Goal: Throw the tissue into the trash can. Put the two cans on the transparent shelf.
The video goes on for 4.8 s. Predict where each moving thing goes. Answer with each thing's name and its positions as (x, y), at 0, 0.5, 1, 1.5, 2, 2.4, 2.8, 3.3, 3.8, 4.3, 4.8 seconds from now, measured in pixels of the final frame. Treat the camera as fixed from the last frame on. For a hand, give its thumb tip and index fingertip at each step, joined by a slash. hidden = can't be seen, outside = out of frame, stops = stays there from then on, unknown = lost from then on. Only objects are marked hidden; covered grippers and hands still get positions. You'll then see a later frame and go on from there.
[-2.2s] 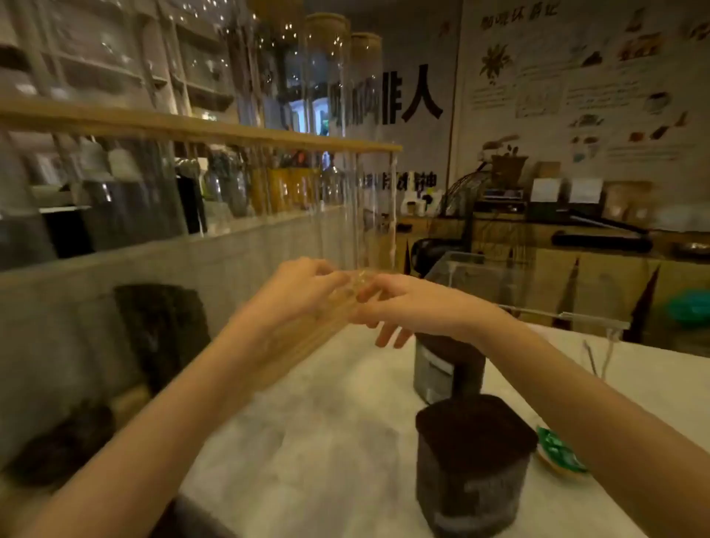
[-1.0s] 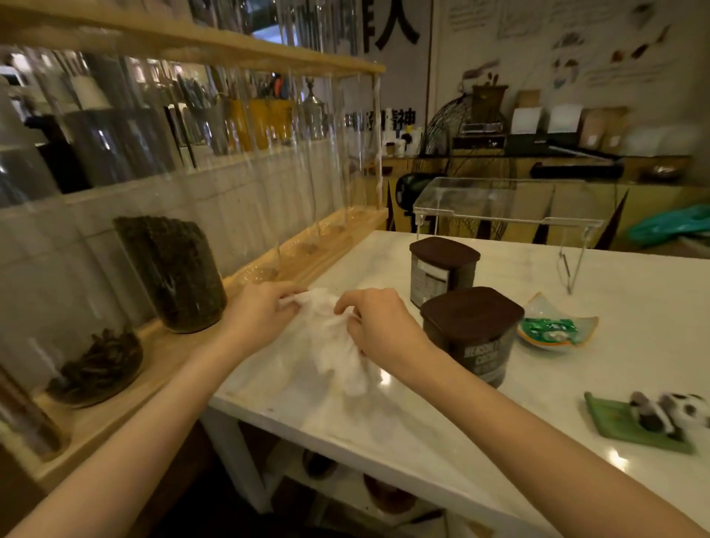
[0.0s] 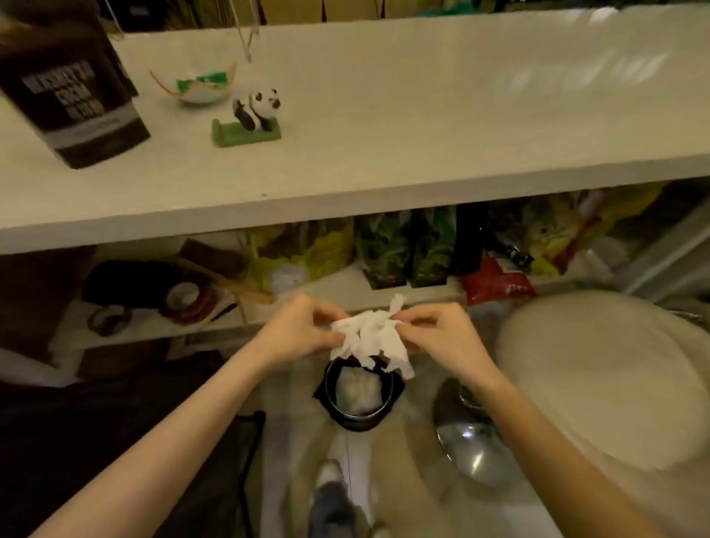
white tissue: (371, 337) (362, 385) (358, 383) (360, 385) (360, 385) hidden hidden hidden hidden hidden hidden
brown Hershey's cocoa can: (69, 91) (69, 91) (69, 91) (69, 91) (69, 91) (69, 91) (69, 91) (68, 97) outside outside outside
left hand: (344, 342)/(354, 326) (342, 392)/(347, 387) (352, 402)/(353, 397) (350, 368)/(347, 361) (340, 265)/(331, 255) (154, 70)/(141, 24) (10, 91)/outside (69, 152)/(50, 94) outside outside outside
right hand: (393, 329)/(388, 320) (387, 387)/(384, 386) (365, 394)/(368, 390) (380, 369)/(379, 364) (367, 266)/(366, 265) (225, 63)/(232, 70) (100, 73)/(103, 45) (105, 118)/(115, 99) outside outside outside

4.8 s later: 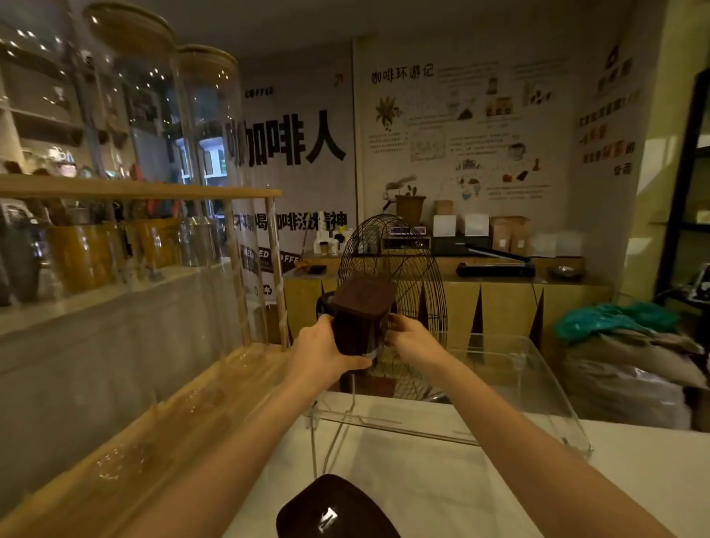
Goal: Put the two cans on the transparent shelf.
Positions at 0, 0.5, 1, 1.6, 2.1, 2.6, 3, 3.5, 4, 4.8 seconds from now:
brown Hershey's cocoa can: (336, 517) (336, 517) (336, 517) (336, 517) (336, 517) outside (382, 428) (419, 354) (411, 346) (416, 329)
left hand: (372, 361)/(340, 326) (371, 354)/(342, 326) (376, 351)/(342, 325) (353, 385)/(337, 349) outside/(331, 491) outside/(330, 486) (409, 473)/(373, 360) (414, 364)/(406, 306) (403, 337)/(400, 302) (405, 320)/(401, 291)
right hand: (385, 332)/(378, 315) (380, 351)/(379, 330) (379, 369)/(371, 343) (385, 412)/(373, 397) outside outside (403, 520)/(392, 458) (420, 394)/(423, 360) (407, 371)/(431, 340) (420, 383)/(430, 346)

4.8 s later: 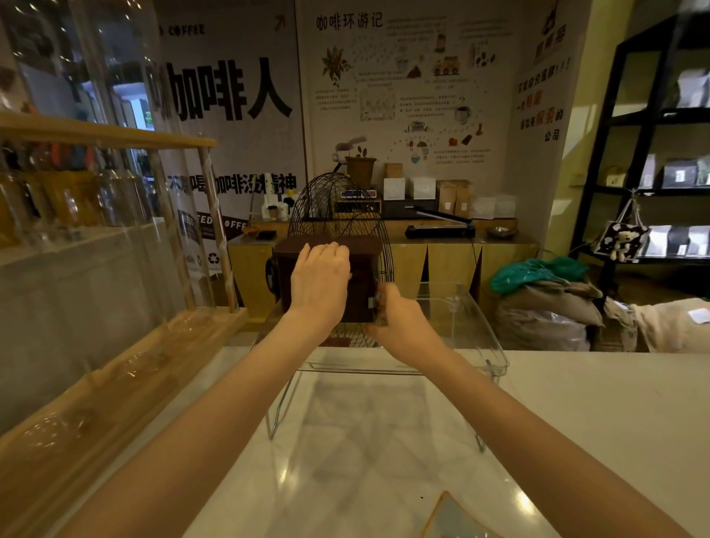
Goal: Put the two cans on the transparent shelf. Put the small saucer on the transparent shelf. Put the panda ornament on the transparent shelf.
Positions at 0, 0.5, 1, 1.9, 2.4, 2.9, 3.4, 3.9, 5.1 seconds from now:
small orange-rimmed saucer with green packets: (457, 524) (457, 524) (457, 524) (461, 512) (457, 339) (437, 305) (440, 302) stops
left hand: (348, 269)/(344, 242) (365, 283)/(352, 237) (418, 419)/(392, 359) outside (426, 352)/(440, 364) (425, 307)/(427, 317) (431, 304)/(431, 313) (431, 297)/(432, 307) outside
right hand: (362, 326)/(372, 293) (377, 319)/(384, 301) (491, 473)/(477, 433) (516, 498)/(500, 517) (498, 303)/(496, 319) (469, 272)/(459, 284) (467, 274)/(460, 275) (464, 279)/(458, 282) outside

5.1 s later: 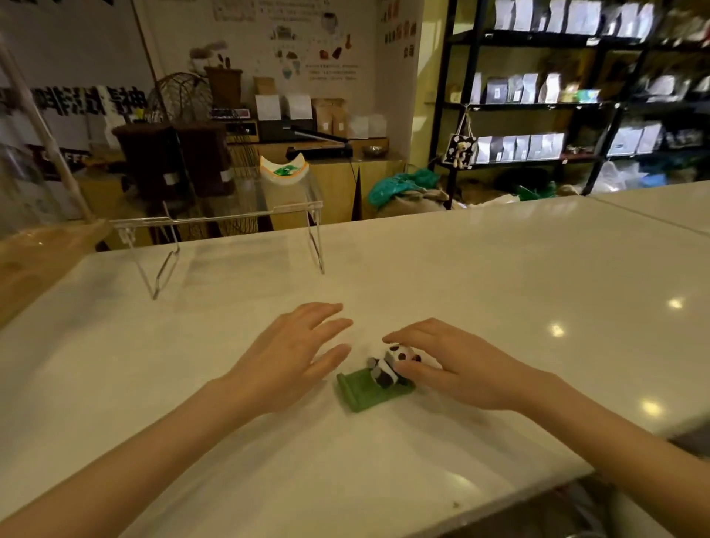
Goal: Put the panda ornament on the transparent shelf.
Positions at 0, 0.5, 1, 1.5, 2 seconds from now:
panda ornament on green base: (383, 376) (389, 375) (357, 308) (306, 180) (296, 182)
left hand: (355, 346)/(359, 315) (368, 409)/(369, 370) (334, 327)/(342, 302) (282, 195)/(284, 178) (279, 190)/(277, 181)
right hand: (393, 357)/(376, 332) (394, 365)/(382, 340) (365, 294)/(355, 276) (312, 174)/(308, 155) (300, 172)/(305, 157)

